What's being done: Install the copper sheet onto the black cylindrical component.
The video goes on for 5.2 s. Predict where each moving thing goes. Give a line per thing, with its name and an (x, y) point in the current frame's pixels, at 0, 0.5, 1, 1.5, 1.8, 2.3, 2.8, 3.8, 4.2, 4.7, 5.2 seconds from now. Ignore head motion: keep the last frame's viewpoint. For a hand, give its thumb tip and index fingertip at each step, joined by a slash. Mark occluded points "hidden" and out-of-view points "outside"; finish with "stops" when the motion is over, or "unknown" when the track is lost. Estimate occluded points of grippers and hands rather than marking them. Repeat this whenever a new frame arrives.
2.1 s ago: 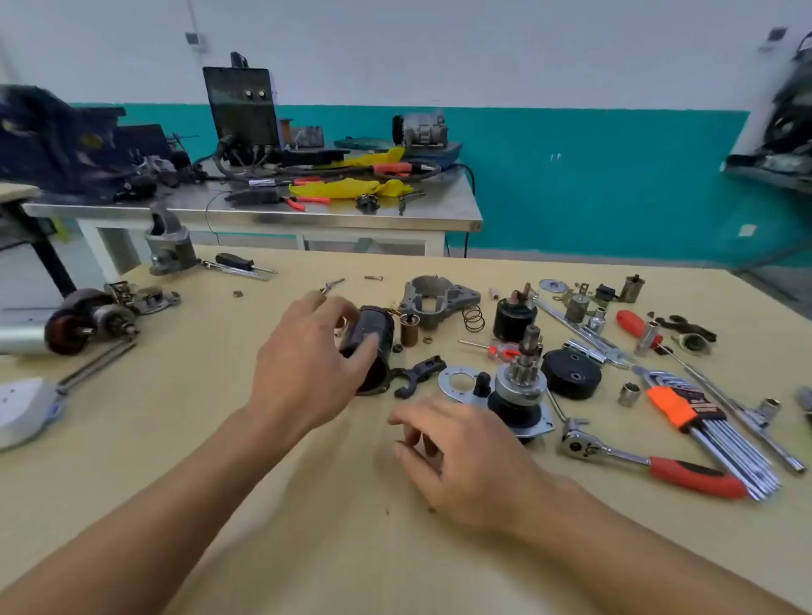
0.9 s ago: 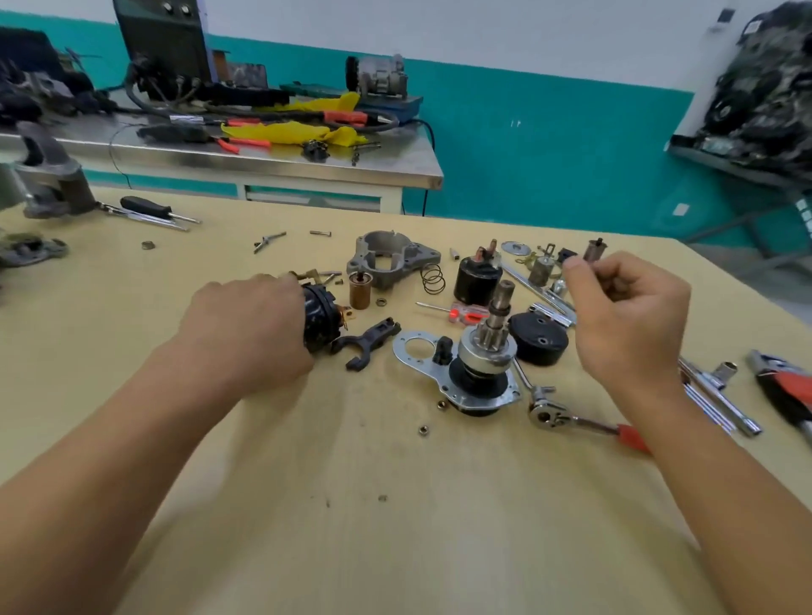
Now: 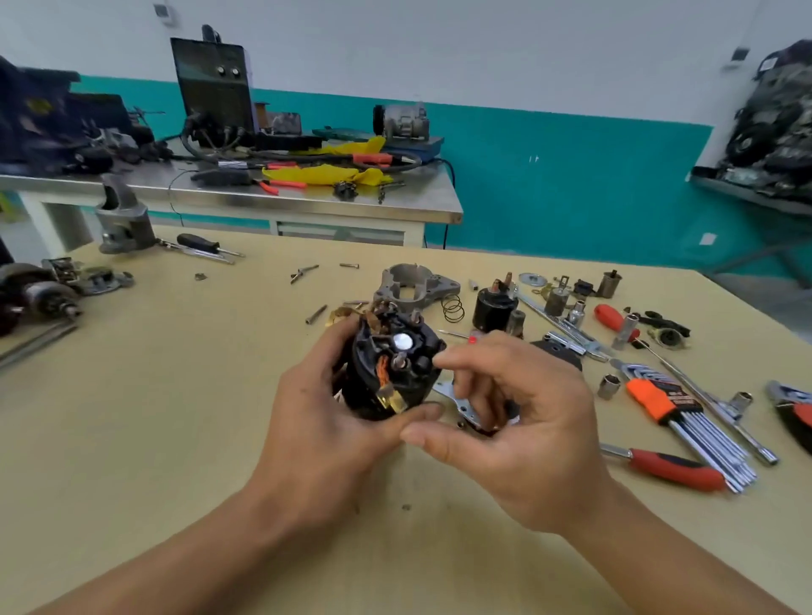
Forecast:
black cylindrical motor housing: (387, 368) (385, 387) (386, 387) (391, 402) (389, 408) (395, 406) (395, 407) (385, 396) (384, 404) (384, 416) (396, 425)
left hand: (451, 415)/(405, 325) (438, 414)/(405, 353) (444, 404)/(401, 344) (395, 399)/(415, 354) (382, 362)/(410, 341) (397, 360)/(406, 365) (396, 354)/(418, 348) (321, 309)/(372, 340) (363, 306)/(362, 330) (359, 376)/(373, 343) (390, 418)/(424, 340)
right hand: (409, 424)/(432, 362) (408, 397)/(413, 388) (418, 381)/(424, 359) (421, 361)/(410, 377) (406, 368)/(396, 384) (410, 376)/(414, 372) (409, 383)/(405, 323) (358, 402)/(407, 323) (376, 418)/(409, 314) (365, 444)/(422, 305) (426, 431)/(420, 309)

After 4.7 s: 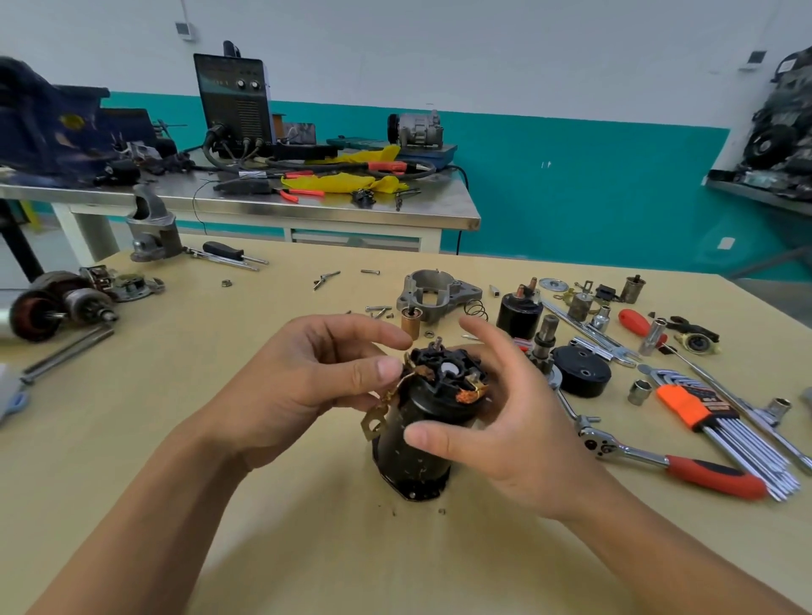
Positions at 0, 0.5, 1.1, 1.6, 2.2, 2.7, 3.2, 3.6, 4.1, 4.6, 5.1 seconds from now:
black cylindrical motor housing: (425, 418) (435, 428) (428, 432) (431, 434) (432, 439) (425, 440) (428, 424) (428, 425) (435, 423) stops
left hand: (407, 378)/(412, 346) (431, 421)/(461, 344) (460, 415)/(437, 362) (475, 410)/(461, 350) (470, 403)/(467, 364) (464, 402)/(458, 367) (469, 424)/(442, 328) (470, 420)/(449, 336) (480, 431)/(464, 343) (485, 443)/(442, 300) (479, 455)/(458, 339)
right hand: (409, 446)/(456, 309) (465, 434)/(454, 313) (477, 389)/(471, 396) (473, 378)/(468, 388) (473, 381)/(470, 393) (466, 385)/(456, 379) (448, 400)/(442, 361) (446, 395)/(448, 363) (468, 367)/(462, 376) (643, 277)/(639, 272) (543, 371)/(574, 335)

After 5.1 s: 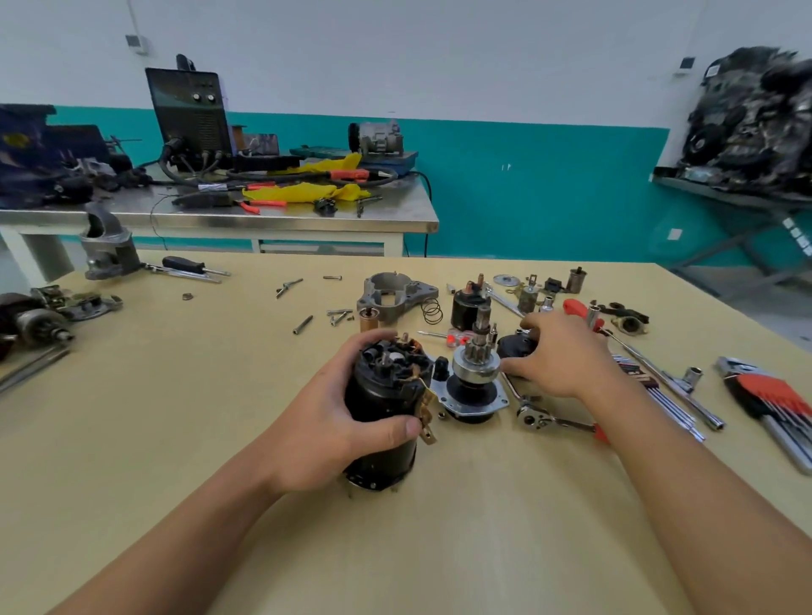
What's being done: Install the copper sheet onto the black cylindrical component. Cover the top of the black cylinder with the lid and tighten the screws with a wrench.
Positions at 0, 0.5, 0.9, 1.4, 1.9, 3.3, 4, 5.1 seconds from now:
black cylindrical motor housing: (384, 410) (383, 409) (380, 411) (382, 413) (381, 417) (375, 419) (373, 413) (335, 410)
round black lid: (516, 346) (561, 259) (414, 320) (393, 342) (388, 348) (381, 360) (371, 352) (335, 350)
left hand: (419, 432)/(403, 332) (419, 422)/(409, 360) (390, 432)/(407, 390) (378, 424)/(404, 376) (380, 421)/(407, 377) (382, 386)/(403, 375) (368, 358)/(403, 361) (359, 366)/(367, 331)
right hand: (491, 359)/(520, 324) (541, 255)/(559, 231) (416, 346)/(390, 292) (417, 361)/(368, 311) (418, 373)/(356, 334) (388, 380)/(362, 329) (353, 410)/(357, 339) (431, 426)/(431, 441)

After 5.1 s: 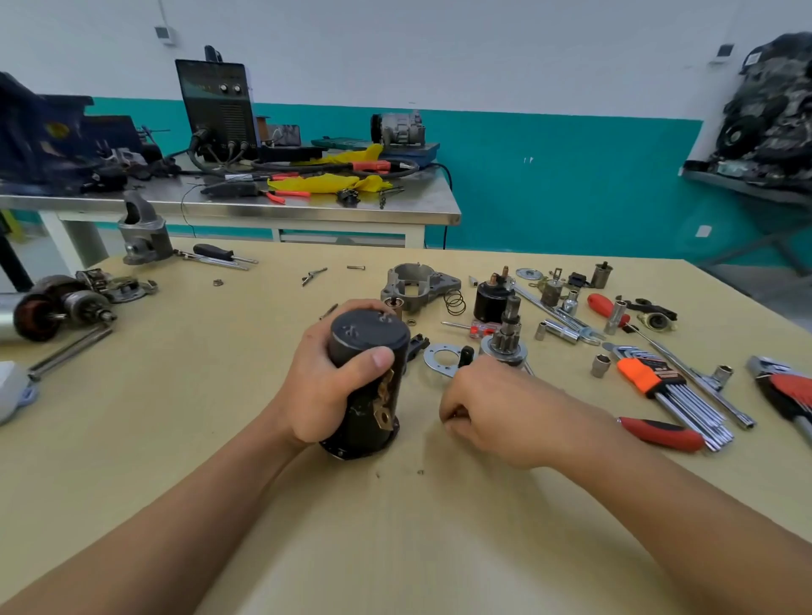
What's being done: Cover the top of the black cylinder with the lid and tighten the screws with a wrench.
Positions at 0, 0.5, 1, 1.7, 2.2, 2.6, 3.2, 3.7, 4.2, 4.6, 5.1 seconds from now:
black cylindrical motor housing: (365, 393) (375, 400) (373, 401) (373, 399) (385, 416) (385, 422) (392, 426) (395, 425) (392, 423) (391, 422) (388, 418)
round black lid: (369, 335) (379, 340) (378, 339) (377, 338) (395, 357) (399, 361) (413, 367) (417, 367) (414, 365) (413, 363) (409, 360)
small metal nut: hidden hidden hidden hidden (446, 326) (416, 343) (432, 348) hidden hidden hidden (428, 344)
left hand: (391, 352)/(396, 319) (396, 357)/(406, 326) (391, 356)/(405, 324) (391, 358)/(406, 323) (410, 380)/(425, 340) (430, 373)/(427, 343) (436, 396)/(438, 348) (441, 395)/(442, 346) (439, 391)/(443, 342) (438, 388)/(442, 340) (433, 387)/(434, 344)
right hand: (455, 414)/(454, 428) (464, 433)/(458, 436) (460, 430)/(455, 435) (460, 442)/(452, 445) (449, 332)/(433, 322) (419, 338)/(407, 337) (432, 353)/(429, 345) (424, 346)/(427, 346) (432, 343)/(418, 341) (425, 331)/(411, 324) (442, 366)/(445, 354)

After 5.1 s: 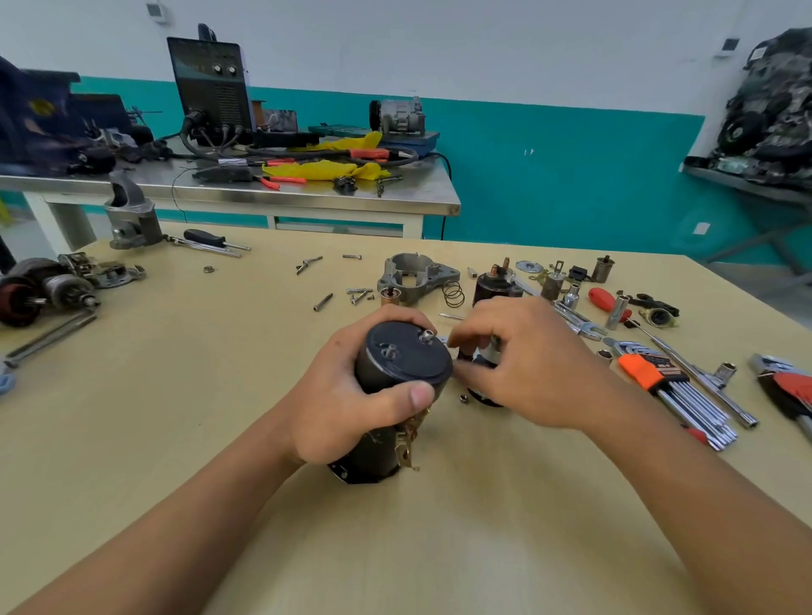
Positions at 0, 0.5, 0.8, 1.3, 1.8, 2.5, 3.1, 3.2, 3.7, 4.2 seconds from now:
black cylindrical motor housing: (383, 413) (380, 414) (380, 416) (381, 410) (391, 416) (397, 414) (406, 402) (412, 399) (402, 403) (401, 405)
round black lid: (406, 353) (400, 352) (400, 353) (400, 350) (410, 350) (424, 348) (442, 343) (452, 341) (443, 345) (441, 346)
small metal nut: (464, 399) (464, 399) (456, 388) (440, 365) (420, 336) (435, 338) (457, 331) (468, 328) (464, 332) (460, 337)
pinion gear assembly on metal plate: (482, 374) (494, 343) (504, 368) stops
left hand: (432, 381)/(432, 336) (424, 382)/(429, 335) (425, 382)/(429, 335) (426, 378)/(429, 335) (453, 379)/(449, 338) (467, 380)/(461, 340) (481, 375)/(478, 348) (490, 371)/(490, 347) (480, 386)/(475, 353) (482, 388)/(475, 353)
right hand: (441, 359)/(443, 347) (472, 368)/(437, 358) (482, 390)/(471, 405) (448, 350)/(439, 350) (429, 342)/(418, 329) (444, 338)/(420, 326) (461, 330)/(436, 318) (471, 330)/(449, 314) (453, 326)/(450, 341) (478, 337)/(453, 345)

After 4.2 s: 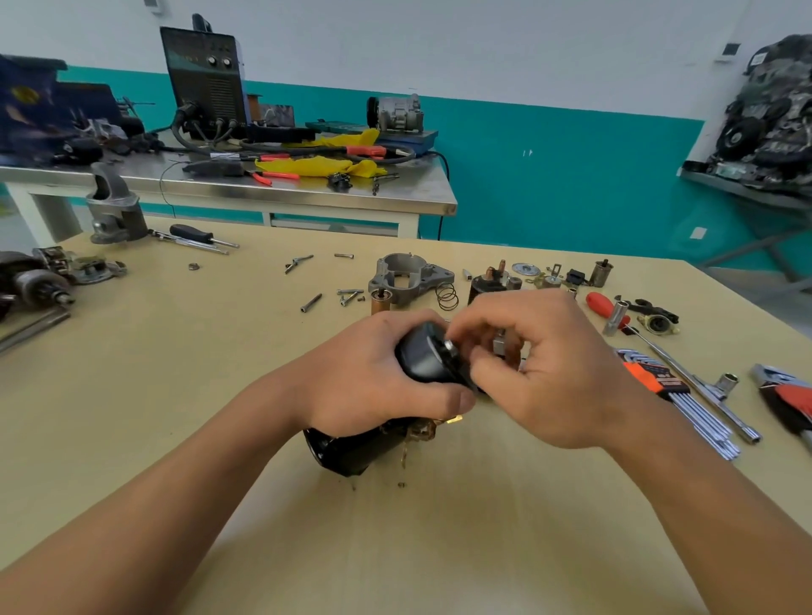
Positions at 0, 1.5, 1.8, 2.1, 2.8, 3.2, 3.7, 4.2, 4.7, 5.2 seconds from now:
black cylindrical motor housing: (384, 418) (385, 417) (387, 417) (386, 418) (388, 420) (389, 421) (375, 389) (367, 376) (365, 395) (366, 399)
round black lid: (429, 355) (422, 352) (424, 355) (425, 356) (427, 356) (429, 357) (391, 328) (366, 308) (379, 336) (378, 341)
red-handled ratchet wrench: (683, 462) (683, 462) (683, 462) (683, 462) (683, 462) (683, 462) (683, 462) (678, 437) (507, 223) (416, 255)
small metal nut: hidden hidden hidden hidden hidden hidden (411, 310) (407, 316) (403, 322) (405, 330)
small metal nut: (449, 346) hidden hidden hidden hidden hidden (379, 320) (349, 305) (355, 329) (357, 334)
left hand: (471, 403)/(465, 362) (469, 398)/(462, 362) (468, 401)/(464, 364) (472, 402)/(472, 369) (472, 402)/(471, 368) (474, 402)/(471, 365) (421, 351)/(415, 313) (396, 327)/(392, 282) (401, 360)/(410, 320) (399, 364)/(409, 317)
right hand: (469, 345)/(441, 354) (434, 336)/(445, 360) (434, 327)/(455, 361) (435, 310)/(454, 380) (435, 332)/(461, 372) (445, 339)/(468, 372) (565, 318)/(592, 344) (551, 422)/(545, 399) (417, 229)/(389, 239) (403, 273)/(386, 298)

